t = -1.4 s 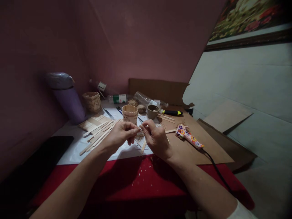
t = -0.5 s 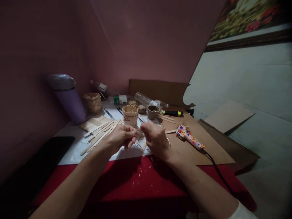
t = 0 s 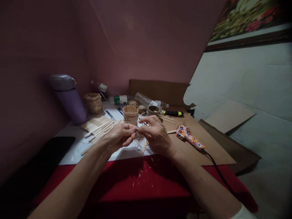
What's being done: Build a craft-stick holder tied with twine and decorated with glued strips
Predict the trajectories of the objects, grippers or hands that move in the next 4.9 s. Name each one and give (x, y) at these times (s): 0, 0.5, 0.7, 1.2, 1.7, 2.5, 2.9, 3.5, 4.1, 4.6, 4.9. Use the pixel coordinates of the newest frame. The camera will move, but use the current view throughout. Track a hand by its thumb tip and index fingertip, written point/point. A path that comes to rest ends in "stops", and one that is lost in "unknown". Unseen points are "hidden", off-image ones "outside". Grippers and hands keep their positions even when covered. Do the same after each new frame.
left hand: (139, 130)/(135, 133) (141, 133)/(138, 132) (137, 131)/(138, 131) (138, 130)/(141, 133) (139, 129)/(141, 129) (143, 135)/(141, 137) (141, 137)/(140, 138) (145, 134)/(141, 137) (141, 131)/(137, 134) (141, 131)/(139, 133) (138, 128)/(140, 130)
right hand: (142, 131)/(139, 134) (149, 123)/(145, 117) (147, 122)/(143, 122) (141, 129)/(142, 134) (143, 126)/(144, 128) (140, 128)/(142, 131) (139, 130)/(140, 132) (141, 126)/(143, 129) (139, 134)/(142, 135) (145, 125)/(143, 132) (143, 123)/(143, 128)

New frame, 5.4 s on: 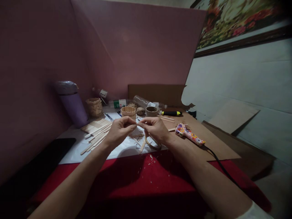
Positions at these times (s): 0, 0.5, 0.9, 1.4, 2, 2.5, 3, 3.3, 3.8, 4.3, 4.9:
right hand: (138, 124)/(138, 128) (140, 124)/(135, 121) (140, 125)/(138, 116) (142, 121)/(144, 125) (135, 133)/(138, 135) (139, 124)/(138, 130) (138, 129)/(138, 126) (138, 127)/(140, 128) (138, 128)/(139, 130) (139, 128)/(139, 131) (140, 130)/(137, 131)

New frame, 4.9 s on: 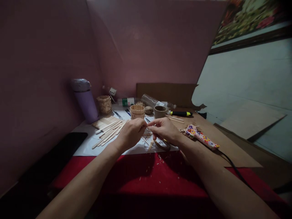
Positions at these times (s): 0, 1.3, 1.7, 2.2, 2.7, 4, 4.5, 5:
short piece of jute twine: (147, 126) (146, 125) (145, 117) (147, 123) (146, 124) (146, 127) (147, 126) (148, 125)
left hand: (145, 127)/(146, 129) (147, 125)/(144, 126) (145, 118)/(140, 121) (147, 125)/(146, 127) (143, 122)/(144, 124) (147, 123)/(141, 130) (148, 128)/(147, 130) (145, 127)/(144, 129)
right hand: (149, 128)/(146, 129) (151, 124)/(148, 123) (158, 120)/(156, 118) (150, 120)/(153, 123) (149, 118)/(150, 126) (149, 129)/(148, 130) (151, 127)/(148, 129) (150, 126)/(147, 130)

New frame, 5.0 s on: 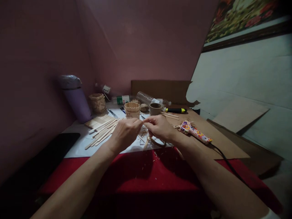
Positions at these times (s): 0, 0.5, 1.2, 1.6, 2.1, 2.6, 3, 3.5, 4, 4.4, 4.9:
short piece of jute twine: (143, 123) (141, 121) (144, 120) (145, 123) (144, 121) (144, 123) (143, 123) (143, 124) (144, 122) (144, 119) (148, 119)
left hand: (140, 125)/(139, 127) (144, 121)/(142, 125) (143, 121)/(142, 124) (141, 123)/(143, 125) (140, 121)/(143, 124) (142, 123)/(142, 127) (145, 123)/(143, 127) (141, 125)/(140, 128) (146, 123)/(145, 126) (142, 120)/(140, 122) (141, 123)/(143, 124)
right hand: (145, 123)/(142, 128) (145, 123)/(141, 126) (145, 115)/(147, 119) (145, 121)/(147, 126) (145, 121)/(148, 126) (147, 125)/(147, 126) (146, 125)/(144, 127) (147, 126)/(142, 127) (144, 122)/(143, 123) (152, 115)/(148, 114) (146, 114)/(145, 123)

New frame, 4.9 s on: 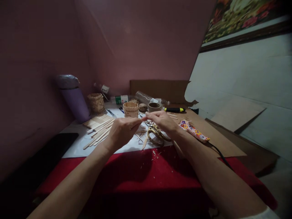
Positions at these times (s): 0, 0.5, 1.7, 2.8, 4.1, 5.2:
short piece of jute twine: (146, 119) (144, 123) (143, 122) stops
left hand: (139, 123)/(142, 124) (140, 124)/(141, 125) (140, 125)/(141, 125) (142, 124)/(139, 127) (137, 116)/(132, 122) (137, 119)/(139, 117)
right hand: (145, 114)/(144, 123) (143, 124)/(145, 126) (147, 120)/(143, 123) (146, 125)/(146, 126) (145, 125)/(148, 125) (144, 127)/(146, 126)

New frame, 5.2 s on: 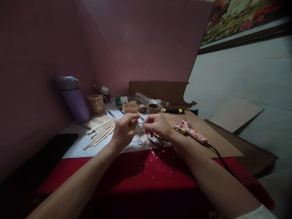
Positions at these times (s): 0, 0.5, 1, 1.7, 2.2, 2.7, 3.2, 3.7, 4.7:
left hand: (136, 120)/(139, 118) (140, 126)/(141, 130) (138, 125)/(140, 127) (140, 124)/(141, 129) (143, 125)/(139, 128) (143, 125)/(141, 129) (142, 127)/(140, 130) (139, 125)/(140, 127) (142, 124)/(139, 127)
right hand: (143, 127)/(145, 127) (145, 127)/(142, 128) (142, 120)/(144, 128) (145, 124)/(141, 125) (143, 124)/(142, 125) (144, 124)/(143, 126) (144, 125)/(142, 126) (143, 123)/(142, 127) (141, 124)/(141, 126)

